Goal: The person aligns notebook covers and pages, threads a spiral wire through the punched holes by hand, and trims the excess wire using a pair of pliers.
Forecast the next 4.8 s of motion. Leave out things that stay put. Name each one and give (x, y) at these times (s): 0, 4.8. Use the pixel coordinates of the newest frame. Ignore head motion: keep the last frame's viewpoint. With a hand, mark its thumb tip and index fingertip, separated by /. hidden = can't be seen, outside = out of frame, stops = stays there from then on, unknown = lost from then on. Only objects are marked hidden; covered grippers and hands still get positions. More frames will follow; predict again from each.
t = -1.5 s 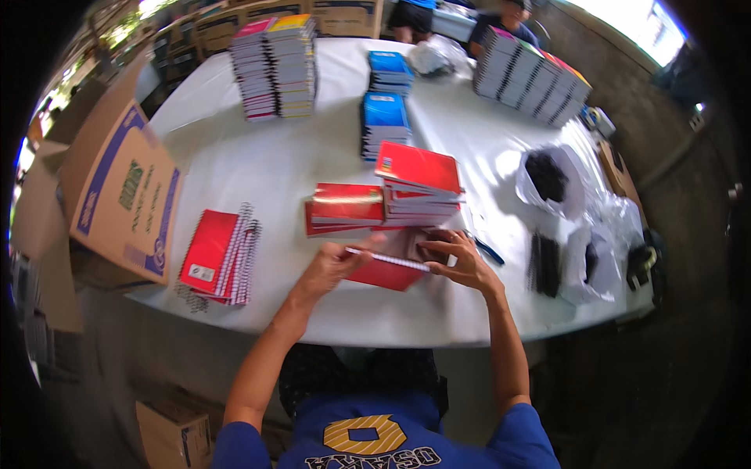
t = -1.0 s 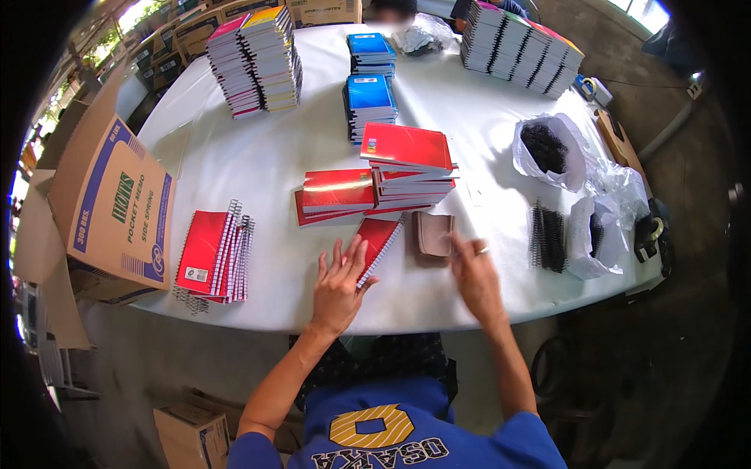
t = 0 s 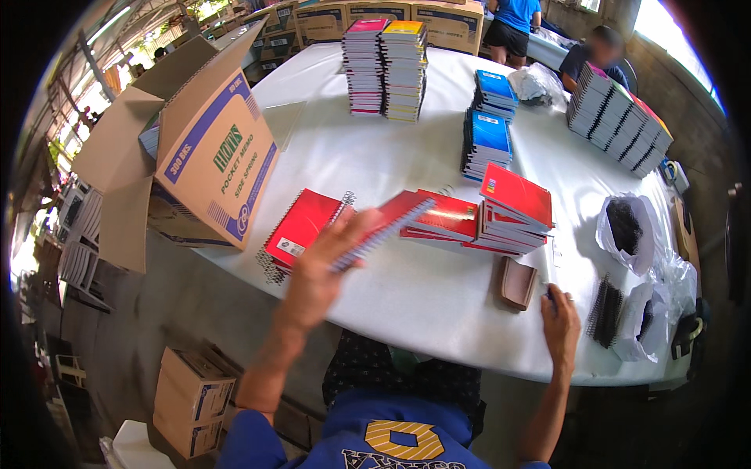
red pocket notebook: (381, 230) (301, 229)
blue-handled pliers: (549, 292) (559, 307)
left hand: (360, 260)/(369, 208) (450, 334)/(466, 220)

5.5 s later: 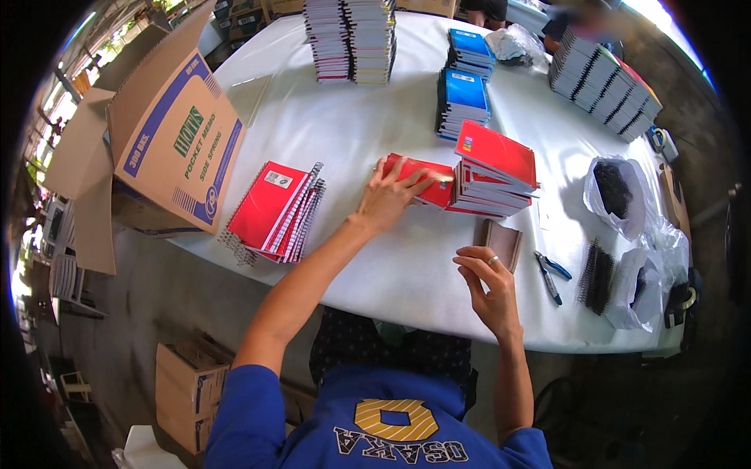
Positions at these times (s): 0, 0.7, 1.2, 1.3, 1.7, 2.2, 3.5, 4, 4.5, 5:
red pocket notebook: (422, 181) (453, 267) (437, 255) (433, 256) (429, 261) (430, 249) (438, 274) (433, 267) stops
brown leather pad: (501, 244) (501, 244) (501, 244) (501, 244) (501, 244) (501, 244) (501, 248) (493, 263) (468, 257) (456, 250)
black spiral wire: hidden hidden hidden hidden (585, 262) (497, 261) (488, 299) (489, 295) (479, 275) (457, 269)
left hand: (411, 197)/(429, 175) (414, 279)/(419, 213) (456, 269)/(460, 213) (452, 266)/(467, 221) (443, 266)/(458, 246) (452, 263)/(466, 232) (448, 288)/(470, 250) (442, 278)/(456, 226) (430, 270)/(449, 216) (434, 264)/(403, 193)
right hand: (463, 268)/(458, 259) (463, 275)/(462, 261) (448, 268)/(452, 262) (459, 265)/(463, 254) (590, 247)/(594, 249) (485, 262)/(484, 249) (507, 270)/(498, 249) (513, 272)/(483, 261) (479, 263)/(465, 252) (478, 250)/(464, 248)

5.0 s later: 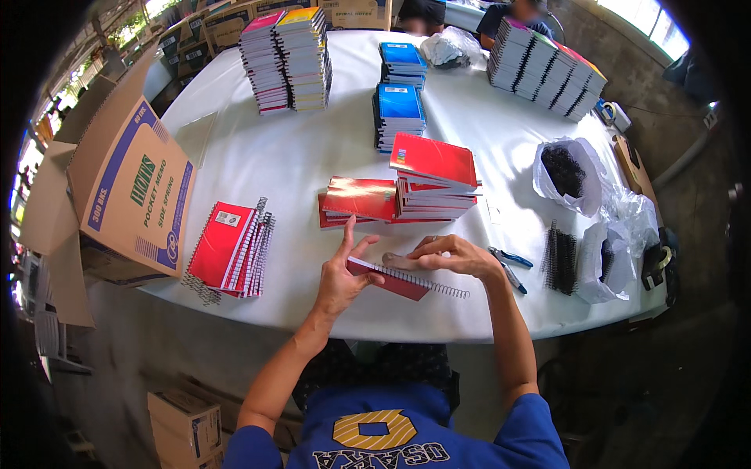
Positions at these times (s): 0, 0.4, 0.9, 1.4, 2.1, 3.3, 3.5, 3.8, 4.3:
red pocket notebook: (388, 279) (394, 278) (396, 284) (401, 279) (380, 250) (223, 244) stops
red pocket notebook: (360, 197) (360, 197) (360, 197) (360, 197) (360, 197) (360, 197) (360, 197) (360, 198) (377, 224)
brown leather pad: (408, 261) (414, 259) (402, 261) (439, 237) (440, 247) stops
blue-handled pliers: (508, 265) (508, 265) (508, 265) (508, 265) (406, 298) (504, 258) (514, 254) stops
black spiral wire: (413, 279) (415, 275) (406, 282) (405, 267) (386, 255) (202, 239) stops
left hand: (389, 278)/(350, 214) (390, 277)/(359, 218) (385, 280)/(361, 225) (377, 264)/(386, 241) (382, 275)/(375, 240) (335, 245)/(285, 183) (351, 202)/(309, 182) (344, 202)/(321, 197) (378, 238)/(394, 212)
right hand: (430, 257)/(419, 257) (430, 251)/(421, 257) (417, 267)/(407, 264) (438, 266)/(440, 239) (408, 308)/(415, 283) (504, 239)/(509, 225) (451, 261)/(446, 247) (431, 271)/(427, 255) (414, 239)/(398, 196)

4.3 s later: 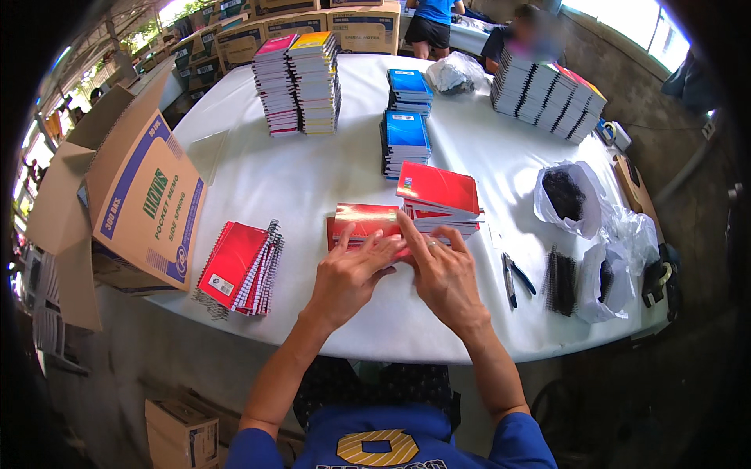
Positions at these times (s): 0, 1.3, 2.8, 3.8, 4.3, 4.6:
red pocket notebook: (380, 250) (388, 301) (403, 297) (393, 302) stops
brown leather pad: (440, 271) (440, 271) (440, 271) (440, 271) (433, 292) (447, 269)
left hand: (381, 263)/(396, 238) (370, 304)/(354, 259) (411, 308)/(417, 276) (413, 313)/(430, 285) (403, 310)/(407, 268) (405, 305)/(411, 274)
right hand: (415, 264)/(400, 223) (393, 311)/(401, 299) (432, 302)/(430, 289) (434, 307)/(431, 292) (454, 298)/(436, 287) (448, 290)/(445, 273)

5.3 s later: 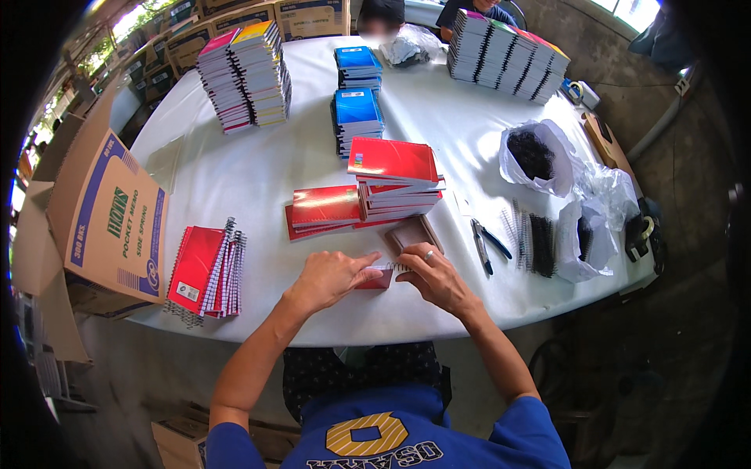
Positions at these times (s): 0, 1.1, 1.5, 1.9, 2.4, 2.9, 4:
brown leather pad: (413, 237) (407, 285) (414, 272) (402, 263) (394, 267) (376, 263) (397, 247)
blue-handled pliers: (486, 243) (486, 243) (486, 243) (486, 243) (486, 243) (486, 243) (408, 301)
black spiral wire: (408, 269) (421, 308) (413, 294) (396, 281) (393, 286) (374, 280) (370, 276)
left hand: (380, 277)/(376, 257) (361, 301)/(368, 255) (361, 292)/(365, 258) (362, 281)/(363, 224) (362, 284)/(326, 222) (360, 282)/(324, 225) (368, 295)/(364, 256)
right hand: (405, 273)/(406, 267) (414, 286)/(395, 277) (415, 280)/(396, 269) (402, 271)/(383, 261) (406, 265)/(376, 260) (383, 259)/(365, 256) (415, 306)/(410, 277)

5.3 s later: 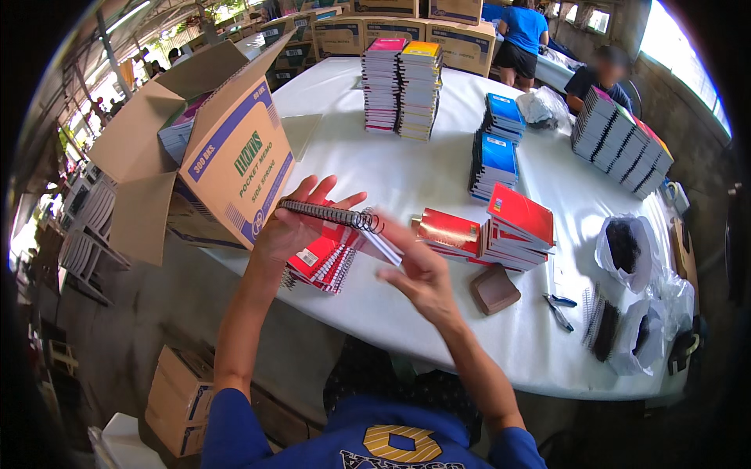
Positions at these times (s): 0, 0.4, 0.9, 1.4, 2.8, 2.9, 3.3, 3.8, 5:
red pocket notebook: (339, 227) (315, 237) stops
red pocket notebook: (449, 230) (449, 230) (452, 231) (427, 250) (442, 306) (442, 306) (445, 305) (446, 303) (424, 309)
brown leather pad: (494, 290) (494, 290) (494, 290) (494, 290) (494, 290) (494, 290) (494, 290) (494, 290) (511, 303)
black spiral wire: (332, 215) (337, 247) (298, 226) stops
black spiral wire: hidden hidden hidden hidden (570, 293) (541, 300) (491, 315) (490, 313) (490, 332)
left hand: (261, 215)/(307, 167) (309, 222)/(310, 203) (300, 223)/(296, 181) (441, 292)/(436, 254) (461, 316)/(467, 287) (459, 314)/(468, 284) (457, 314)/(473, 284) (457, 311)/(471, 283) (432, 329)/(450, 304)
right hand: (377, 280)/(386, 223) (369, 260)/(359, 241) (452, 248)/(447, 230) (444, 269)/(452, 252) (563, 291)/(562, 280) (529, 303)/(529, 291) (484, 322)/(479, 313) (480, 319)/(482, 306) (512, 337)/(504, 300)

